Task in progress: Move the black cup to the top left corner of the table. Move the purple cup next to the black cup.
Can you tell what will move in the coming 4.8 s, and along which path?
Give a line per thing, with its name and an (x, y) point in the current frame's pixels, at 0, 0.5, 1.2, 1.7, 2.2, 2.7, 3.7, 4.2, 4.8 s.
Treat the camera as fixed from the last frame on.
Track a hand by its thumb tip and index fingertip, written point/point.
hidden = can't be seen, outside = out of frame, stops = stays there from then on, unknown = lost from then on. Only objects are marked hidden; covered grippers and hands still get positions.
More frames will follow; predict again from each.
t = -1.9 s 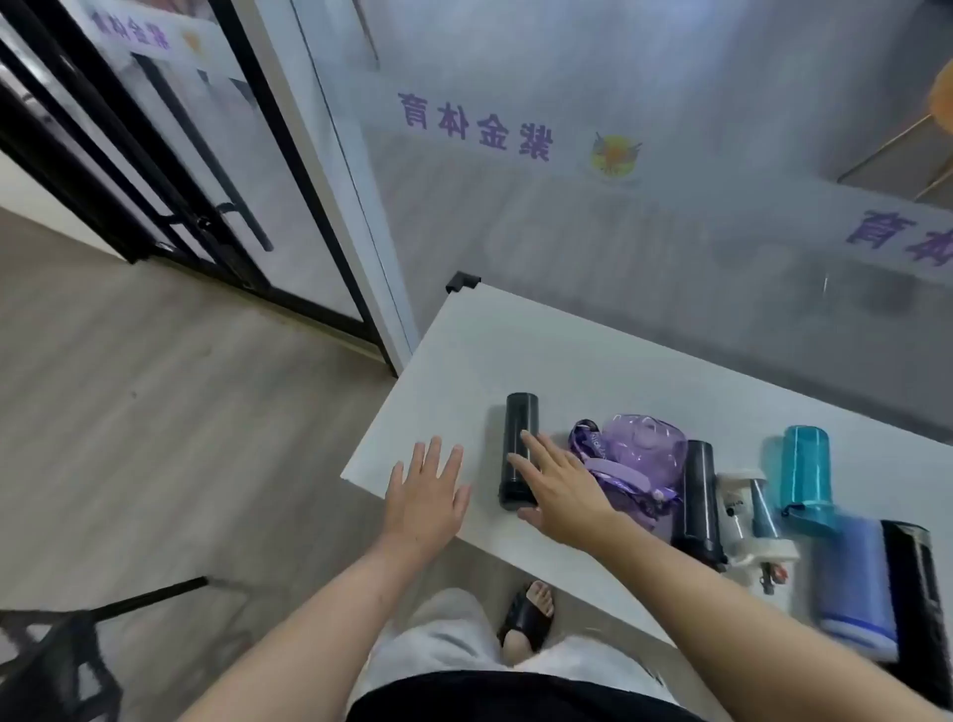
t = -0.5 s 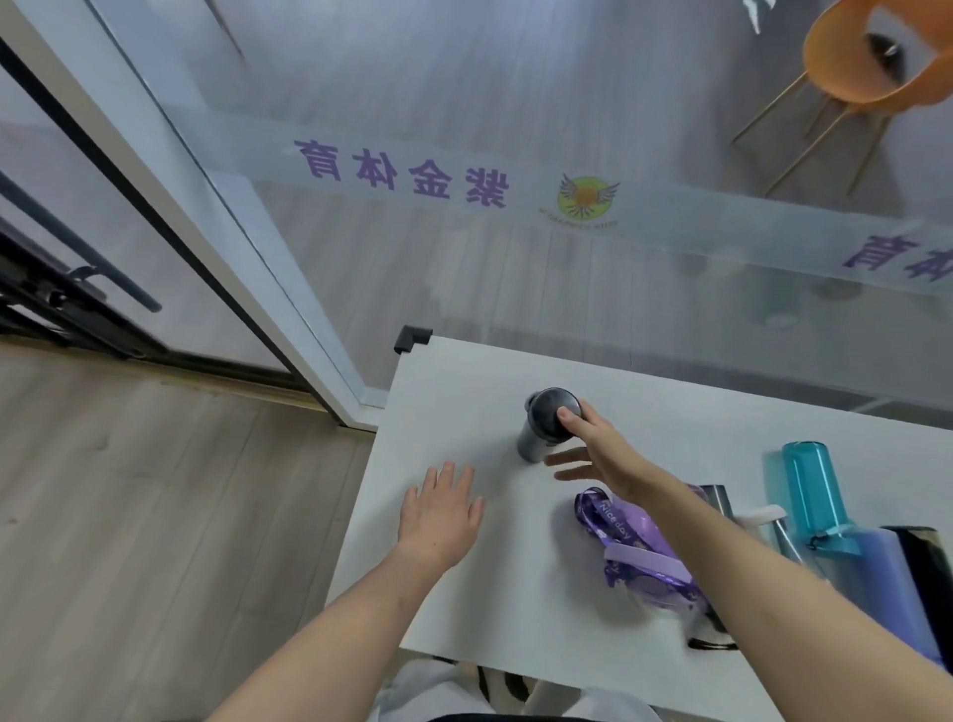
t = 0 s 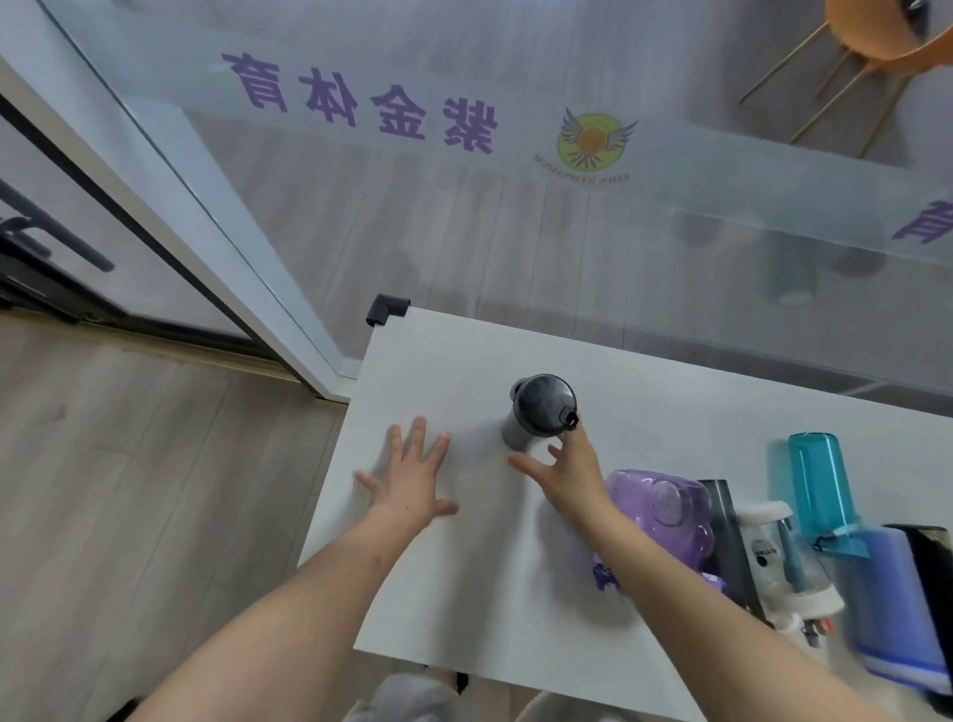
dark grey tumbler with black lid: (538, 412) (515, 345) (506, 324) stops
purple bottle with lanyard: (660, 529) (660, 529) (660, 529) (660, 529) (660, 529) (660, 529) (621, 434) (617, 425) (627, 428)
left hand: (457, 508)/(445, 432) (452, 517)/(446, 432) (452, 514)/(446, 430) (452, 516)/(445, 431) (468, 508)/(457, 439) (529, 560)/(529, 481) stops
right hand: (508, 456)/(539, 404) (494, 386)/(513, 357) (488, 367)/(508, 337) (487, 366)/(508, 337) (581, 433)/(578, 410) (674, 569)/(675, 534) (682, 391)/(668, 404) (681, 392)/(664, 411) (634, 437)/(632, 380)

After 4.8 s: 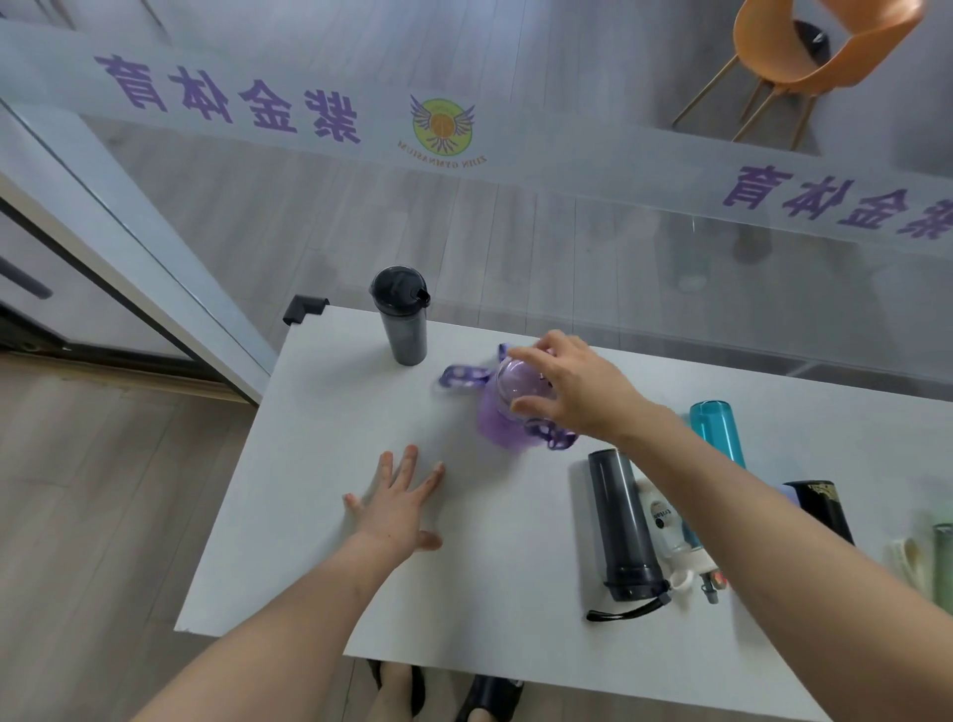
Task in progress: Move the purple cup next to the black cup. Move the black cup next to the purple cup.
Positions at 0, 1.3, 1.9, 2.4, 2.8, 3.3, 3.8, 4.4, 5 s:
purple bottle with lanyard: (518, 399) (508, 368) (508, 351) stops
dark tumbler with black wrist strap: (625, 524) (625, 524) (625, 524) (625, 524) (625, 524) (625, 524) (625, 524) (624, 510) (613, 497)
left hand: (441, 541)/(442, 463) (447, 526)/(441, 445) (446, 526)/(442, 444) (446, 523)/(442, 443) (445, 524)/(441, 444) (473, 527)/(474, 466) (531, 568)/(539, 494) stops
right hand: (516, 402)/(515, 351) (488, 360)/(530, 324) (500, 340)/(529, 294) (503, 338)/(529, 293) (501, 340)/(530, 293) (599, 437)/(603, 405) (637, 620)/(615, 555) (635, 565)/(606, 542) (625, 560)/(603, 551)

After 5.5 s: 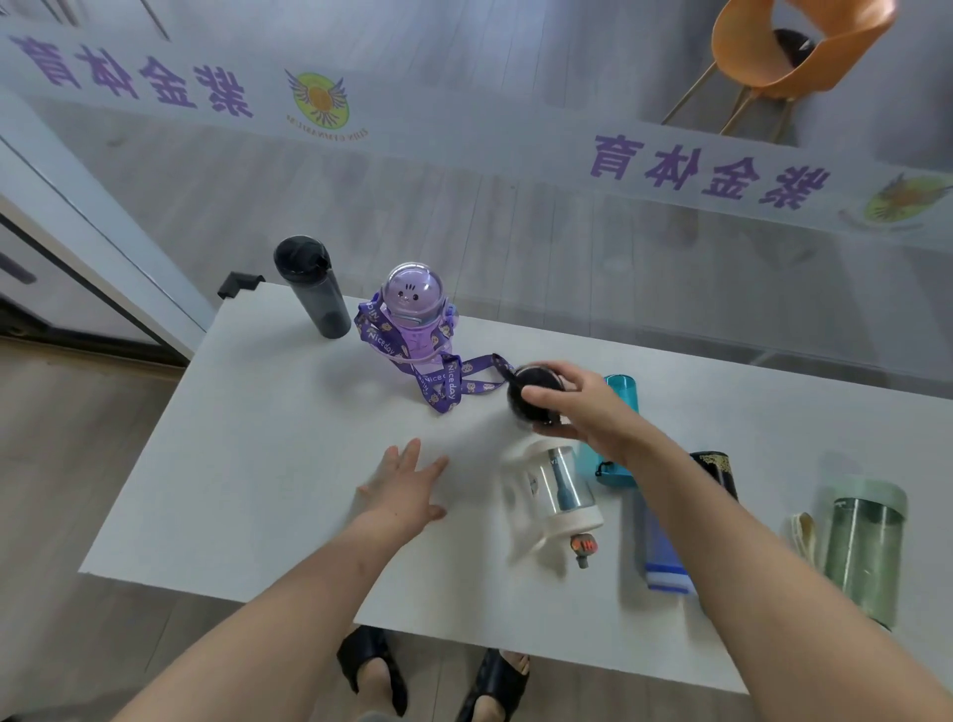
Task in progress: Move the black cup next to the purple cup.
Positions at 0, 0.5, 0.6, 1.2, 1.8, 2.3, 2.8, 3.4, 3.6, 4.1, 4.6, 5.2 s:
dark tumbler with black wrist strap: (535, 395) (546, 382) (545, 381) (539, 329) stops
left hand: (441, 509)/(445, 453) (458, 518)/(460, 455) (463, 517)/(459, 455) (456, 527)/(460, 455) stops
right hand: (525, 395)/(524, 373) (540, 370)/(571, 343) (526, 390)/(570, 345) (523, 335)/(552, 301) (522, 337)/(550, 301) (523, 340)/(550, 300) (522, 340)/(551, 300) (521, 346)/(567, 291) (542, 335)/(575, 302) (550, 297)/(547, 302) (588, 359)/(580, 366) (536, 493)/(546, 457)

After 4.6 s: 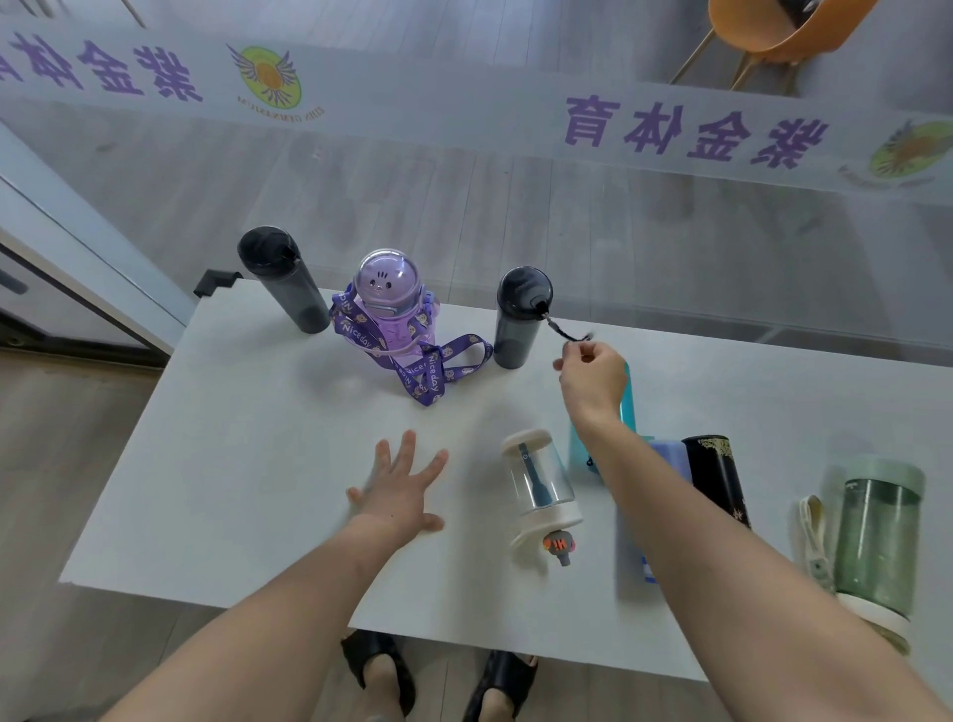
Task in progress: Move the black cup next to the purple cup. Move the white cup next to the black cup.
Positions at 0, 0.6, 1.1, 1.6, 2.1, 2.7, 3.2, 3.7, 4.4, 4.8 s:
clear cup with white lid: (539, 484) (539, 484) (530, 493) (528, 463) (544, 425) (609, 379) (712, 359) (645, 360) (614, 338) (602, 337)
teal bottle with strap: (616, 417) (616, 417) (616, 417) (616, 417) (616, 417) (616, 417) (648, 400) (597, 415) (583, 435) (576, 442)
left hand: (441, 522)/(445, 449) (440, 525)/(445, 451) (441, 522)/(445, 449) (426, 507)/(440, 449) (423, 505)/(440, 455) (486, 473)/(478, 441) (640, 427)/(607, 380) (581, 450)/(554, 396) (570, 470)/(543, 413) (564, 476)/(536, 418)
right hand: (573, 343)/(565, 351) (521, 486)/(533, 448) (536, 561)/(498, 475) (516, 456)/(524, 419) (582, 393)/(562, 405) (591, 391)/(646, 354) (705, 367)/(739, 326) (640, 372)/(669, 335) (606, 349)/(635, 318) (591, 347)/(621, 319)

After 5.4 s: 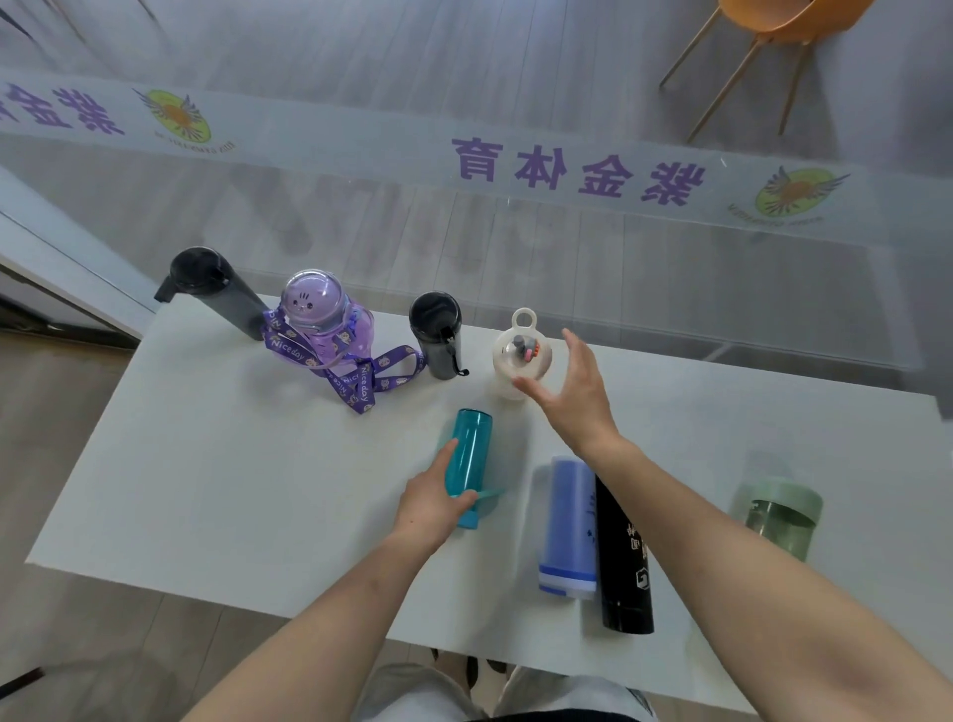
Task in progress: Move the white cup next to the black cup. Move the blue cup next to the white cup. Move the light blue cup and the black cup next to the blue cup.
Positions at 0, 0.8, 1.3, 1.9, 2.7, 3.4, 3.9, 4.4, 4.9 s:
teal bottle with strap: (469, 464) (519, 471) (609, 406) (630, 371) (609, 368) stops
light blue bottle: (570, 527) (570, 527) (570, 527) (570, 527) (570, 527) (570, 527) (571, 527) (568, 535) (612, 532)
black thermos with gold pattern: (624, 548) (624, 548) (624, 548) (624, 548) (624, 548) (624, 548) (624, 543) (625, 552) (688, 547)
left hand: (473, 492)/(451, 437) (518, 497)/(500, 459) (526, 431)/(523, 433) (566, 495)/(548, 443) (571, 501)/(554, 448) (571, 500)/(555, 448) (586, 538)/(555, 471) (579, 545)/(551, 482) (622, 514)/(590, 480)
right hand: (519, 380)/(563, 338) (531, 492)/(506, 441) (604, 438)/(618, 387) (599, 400)/(630, 368) (591, 402)/(606, 365) (633, 431)/(643, 393) (610, 535)/(632, 487) (611, 545)/(641, 495) (690, 518)/(694, 499)

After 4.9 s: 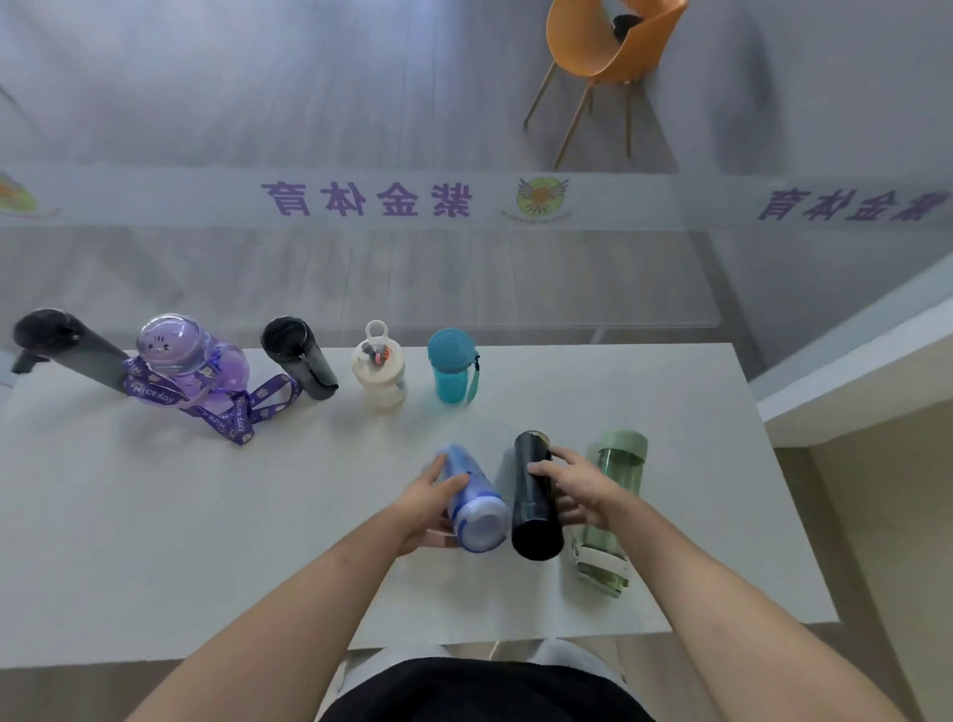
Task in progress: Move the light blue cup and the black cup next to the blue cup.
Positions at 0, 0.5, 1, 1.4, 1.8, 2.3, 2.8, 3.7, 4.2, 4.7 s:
light blue bottle: (472, 499) (500, 438) (487, 436) (490, 435) (513, 415) (534, 366) (520, 360) stops
black thermos with gold pattern: (535, 496) (575, 416) (574, 415) (575, 413) (586, 394) (594, 370) (595, 369) (596, 353) stops
left hand: (470, 478)/(449, 457) (495, 423)/(496, 442) (480, 439)/(490, 443) (518, 466)/(480, 430) (540, 436)/(499, 411) (555, 388)/(520, 366) (542, 384)/(507, 369) (540, 419)/(489, 400) (546, 448)/(520, 417) (547, 453)/(525, 423)
right hand: (528, 469)/(540, 457) (568, 420)/(568, 429) (592, 432)/(583, 433) (567, 453)/(575, 406) (573, 428)/(588, 390) (583, 400)/(597, 369) (583, 399)/(598, 365) (585, 383)/(600, 355) stops

